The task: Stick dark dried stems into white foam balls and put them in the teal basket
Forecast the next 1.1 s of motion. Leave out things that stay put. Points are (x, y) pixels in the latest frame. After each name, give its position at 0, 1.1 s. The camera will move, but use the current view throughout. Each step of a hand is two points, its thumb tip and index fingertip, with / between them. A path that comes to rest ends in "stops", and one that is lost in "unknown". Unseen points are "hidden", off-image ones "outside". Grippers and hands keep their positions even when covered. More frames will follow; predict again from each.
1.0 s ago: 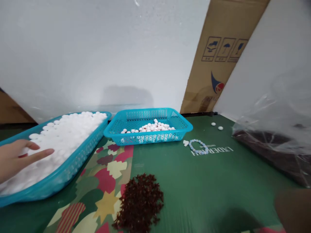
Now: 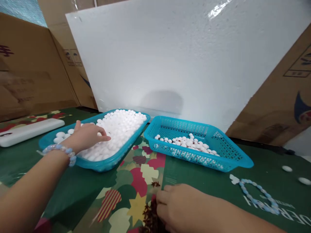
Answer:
left hand: (112, 137)/(104, 139) (113, 135)/(111, 134)
right hand: (165, 225)/(160, 217) (170, 228)/outside

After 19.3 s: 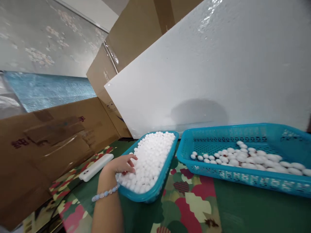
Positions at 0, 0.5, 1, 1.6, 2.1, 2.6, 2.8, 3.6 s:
white foam ball: hidden hidden (128, 147) (185, 167) (202, 157) (215, 166) (220, 170) hidden
left hand: (135, 166)/(137, 161) (134, 169)/(137, 163) (130, 149)/(134, 143) (183, 169)/(192, 171) (207, 166)/(201, 157) (219, 175)/(208, 158) (229, 181)/(220, 164) unknown

